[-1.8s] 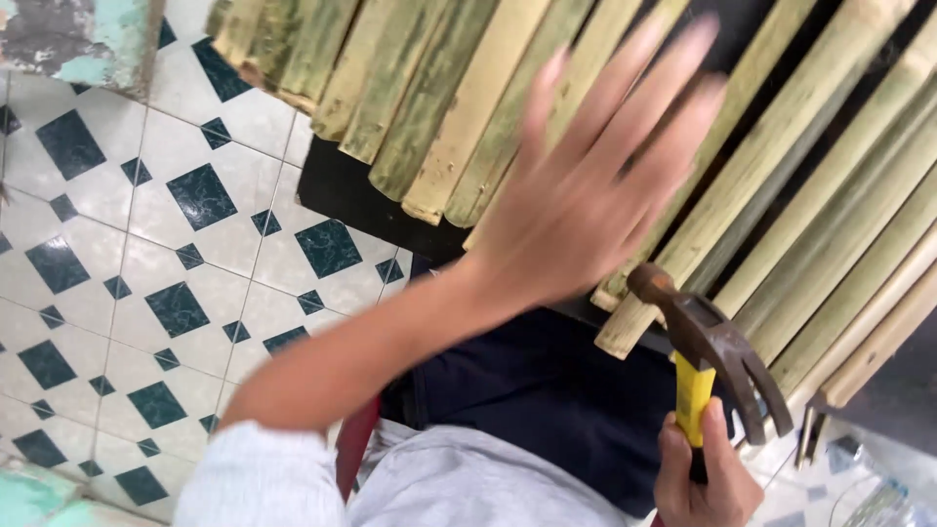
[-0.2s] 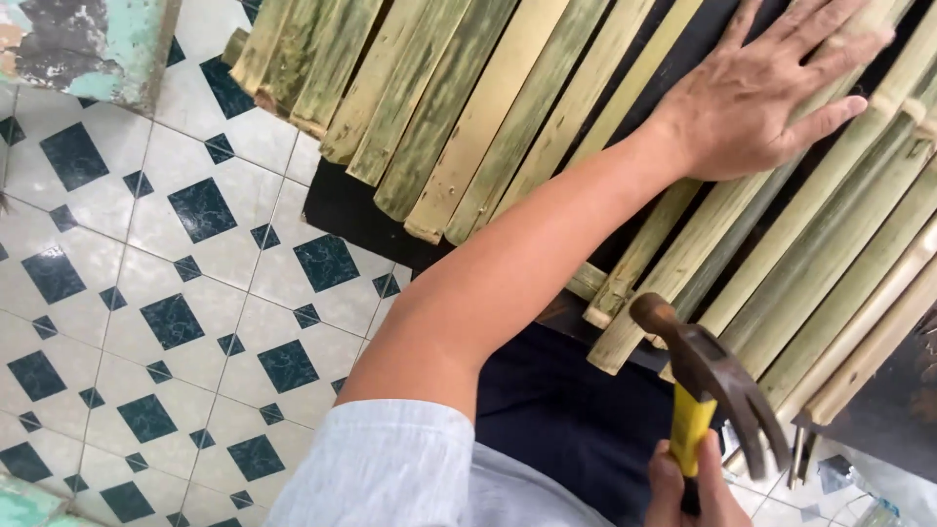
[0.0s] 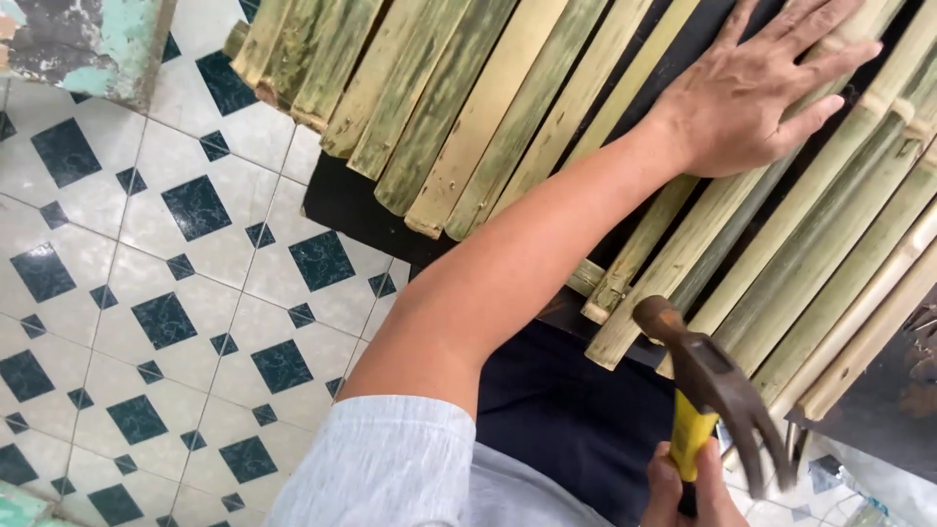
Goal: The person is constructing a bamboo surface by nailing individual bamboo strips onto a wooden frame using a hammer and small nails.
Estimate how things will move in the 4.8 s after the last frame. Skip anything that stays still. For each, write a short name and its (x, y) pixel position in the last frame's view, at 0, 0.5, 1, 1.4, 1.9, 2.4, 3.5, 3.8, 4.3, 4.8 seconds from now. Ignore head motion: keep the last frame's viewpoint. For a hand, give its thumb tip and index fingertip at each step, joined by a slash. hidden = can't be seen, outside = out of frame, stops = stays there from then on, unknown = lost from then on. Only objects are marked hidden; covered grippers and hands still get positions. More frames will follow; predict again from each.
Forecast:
claw hammer with yellow handle: (695, 407) (682, 394) (678, 399) (670, 403) (698, 404) (715, 421) (678, 379) (730, 424) (682, 392) (682, 386)
left hand: (837, 101)/(881, 38) (822, 110)/(883, 47) (817, 112)/(868, 53) (814, 115)/(867, 52) (816, 112)/(874, 50) (822, 114)/(875, 48) (816, 116)/(862, 47) (815, 115)/(862, 44) (821, 115)/(865, 44) (820, 115)/(858, 47)
right hand: (664, 456)/(704, 435) (670, 458)/(708, 439) (667, 460)/(700, 440) (666, 462)/(692, 445) (680, 472)/(717, 451) (696, 470)/(728, 469) (659, 444)/(695, 421) (676, 467)/(705, 449) (667, 457)/(680, 446) (660, 450)/(695, 431)

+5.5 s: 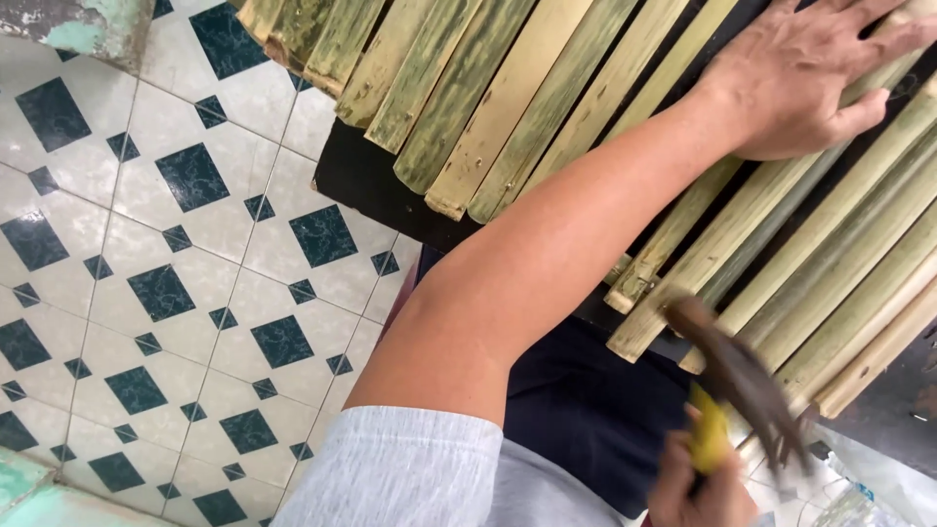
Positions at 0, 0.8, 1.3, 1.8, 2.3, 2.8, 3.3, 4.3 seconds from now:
claw hammer with yellow handle: (710, 404) (768, 431) (703, 394) (709, 380) (718, 375) (736, 396) (755, 419) (631, 369)
left hand: (890, 100)/outside (900, 96)/outside (894, 99)/outside (895, 95)/outside (896, 99)/(936, 23) (899, 98)/(928, 22) (898, 91)/outside outside
right hand: (697, 442)/(698, 421) (714, 468)/(729, 437) (694, 454)/(709, 434) (689, 442)/(703, 422) (691, 435)/(698, 417) (698, 450)/(699, 446) (706, 446)/(699, 445) (631, 400)/(642, 357)

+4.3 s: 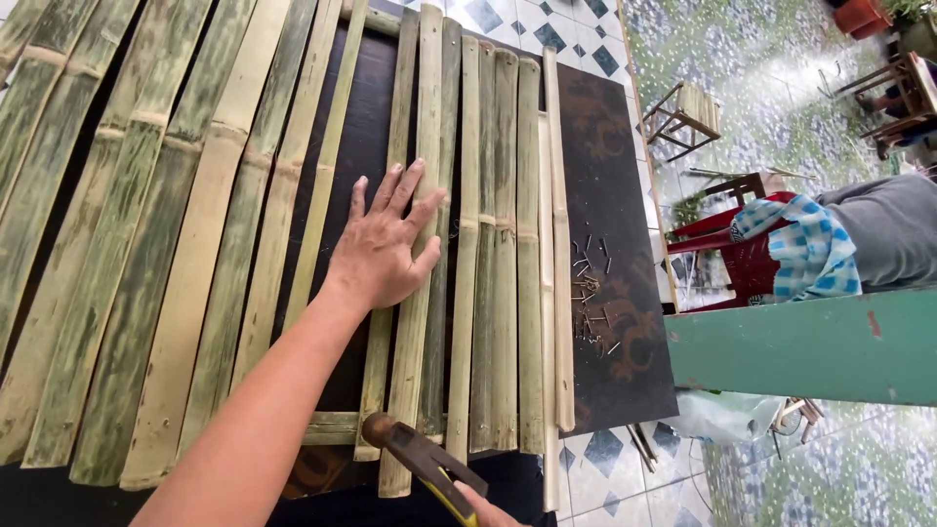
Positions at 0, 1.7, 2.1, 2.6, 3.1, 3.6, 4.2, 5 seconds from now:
claw hammer with yellow handle: (444, 492) (501, 494) (485, 474) (457, 469) (458, 463) (475, 458) (482, 474) (512, 481)
left hand: (435, 242)/(445, 192) (437, 242)/(432, 193) (437, 241)/(431, 192) (436, 239)/(430, 191) (438, 238)/(430, 190) (438, 239)/(432, 192) (438, 240)/(432, 195) (437, 240)/(426, 189)
right hand: (455, 522)/(448, 474) outside/(486, 496) outside/(475, 517) (469, 522)/(470, 486) (473, 516)/(470, 480) (479, 519)/(484, 498) outside/(472, 501) outside

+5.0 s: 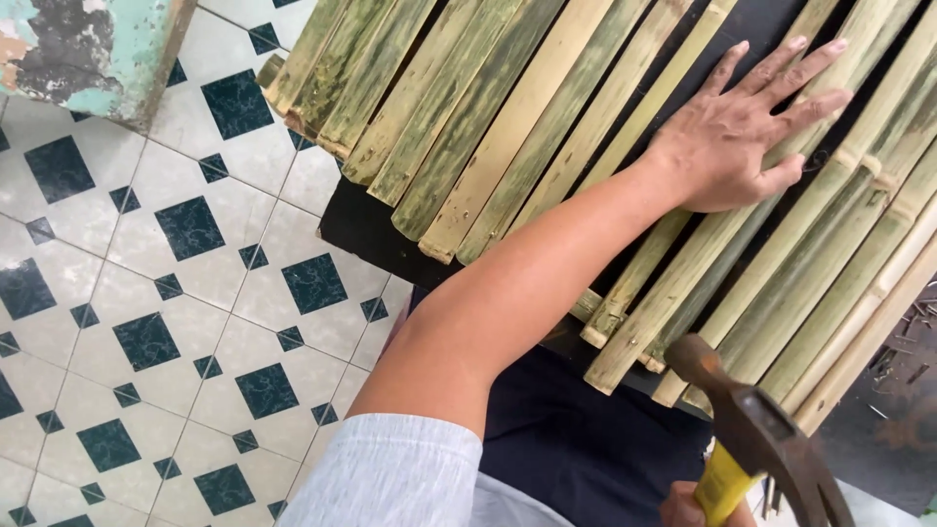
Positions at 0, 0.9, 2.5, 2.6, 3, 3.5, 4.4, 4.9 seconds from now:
claw hammer with yellow handle: (735, 461) (709, 446) (786, 388) (793, 398) (821, 440) (820, 384) (701, 361) (701, 360)
left hand: (803, 158)/(853, 80) (801, 159)/(852, 85) (803, 155)/(847, 90) (801, 152)/(848, 86) (799, 157)/(847, 89) (799, 156)/(849, 89) (757, 142)/(830, 84) (593, 376)/(592, 304)
right hand: (675, 481)/(690, 515) (668, 469)/(679, 450) (748, 471)/(749, 433) unknown

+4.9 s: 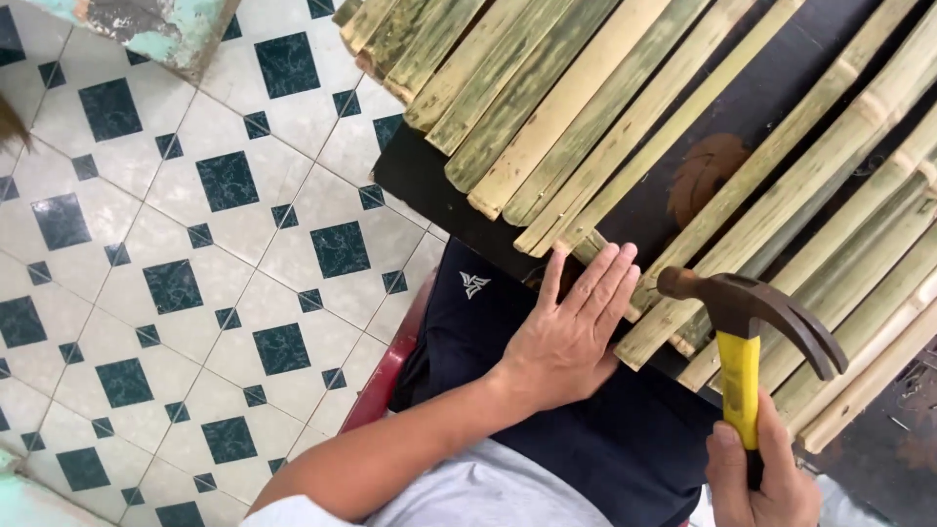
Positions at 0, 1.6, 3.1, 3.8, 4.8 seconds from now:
claw hammer with yellow handle: (738, 343) (710, 396) (726, 347) (828, 358) (744, 342)
left hand: (627, 345)/(637, 271) (609, 301)/(634, 253) (622, 303)/(639, 257) (630, 308)/(637, 258) (632, 304)/(640, 257)
right hand: (725, 428)/(747, 386) (705, 455)/(731, 426) (709, 413)/(741, 379) (771, 423)/(788, 385) (742, 436)/(781, 379)

